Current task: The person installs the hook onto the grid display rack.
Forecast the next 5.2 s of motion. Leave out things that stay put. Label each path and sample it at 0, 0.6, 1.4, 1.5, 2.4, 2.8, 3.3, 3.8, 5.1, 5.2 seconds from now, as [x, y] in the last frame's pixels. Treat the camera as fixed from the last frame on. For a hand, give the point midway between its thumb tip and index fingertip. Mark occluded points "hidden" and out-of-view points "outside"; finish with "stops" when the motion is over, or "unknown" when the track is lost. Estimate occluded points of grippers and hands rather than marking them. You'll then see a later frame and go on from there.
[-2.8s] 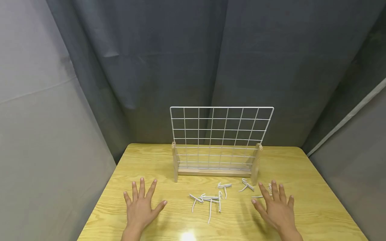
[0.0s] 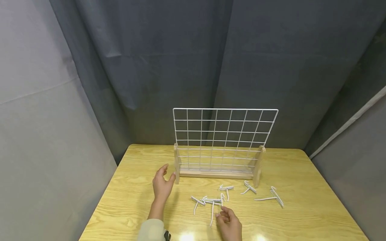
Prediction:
long white metal hook: [213, 205] [213, 205] [213, 205] [213, 205] [213, 204] [214, 202] [210, 199] [210, 187] [200, 161] [199, 159]
right hand: [224, 208] [218, 209] [214, 209] [215, 209] [217, 208] [219, 210] [217, 208] [215, 195] [207, 168] [206, 165]

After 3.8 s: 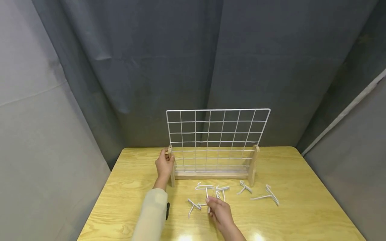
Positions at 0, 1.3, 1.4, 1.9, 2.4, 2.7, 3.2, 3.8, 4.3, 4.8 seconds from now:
long white metal hook: [206, 189] [195, 162] [194, 160] [192, 154] [190, 151] [191, 149] [189, 151] stops
right hand: [211, 196] [203, 169] [202, 167] [198, 160] [196, 155] [196, 153] [194, 153] [193, 155] [199, 167] [203, 180]

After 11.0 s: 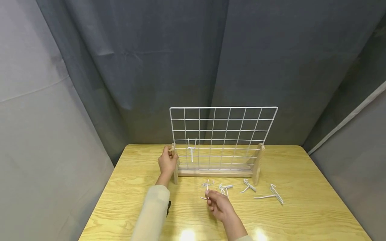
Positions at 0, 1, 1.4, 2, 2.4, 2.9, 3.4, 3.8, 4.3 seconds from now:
short white metal hook: [207, 185] [208, 165] [208, 156] [206, 146] stops
right hand: [211, 190] [215, 169] [213, 160] [211, 149] [210, 147] [210, 148] [210, 149] [212, 152] [214, 160]

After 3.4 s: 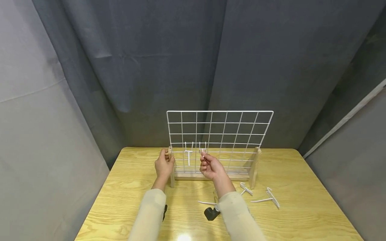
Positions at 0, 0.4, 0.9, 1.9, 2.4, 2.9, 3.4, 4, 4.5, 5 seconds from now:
right hand: [207, 152] [209, 155] [211, 163] [221, 183] [227, 195] [228, 205] [225, 207] [228, 207] [232, 199] [235, 198]

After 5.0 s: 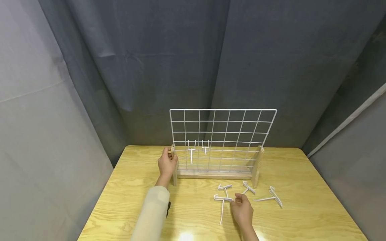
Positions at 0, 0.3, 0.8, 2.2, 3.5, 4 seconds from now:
long white metal hook: [223, 200] [223, 200] [223, 200] [229, 197] [227, 177] [222, 168]
right hand: [237, 196] [237, 200] [230, 206] [234, 205] [230, 184] [227, 174]

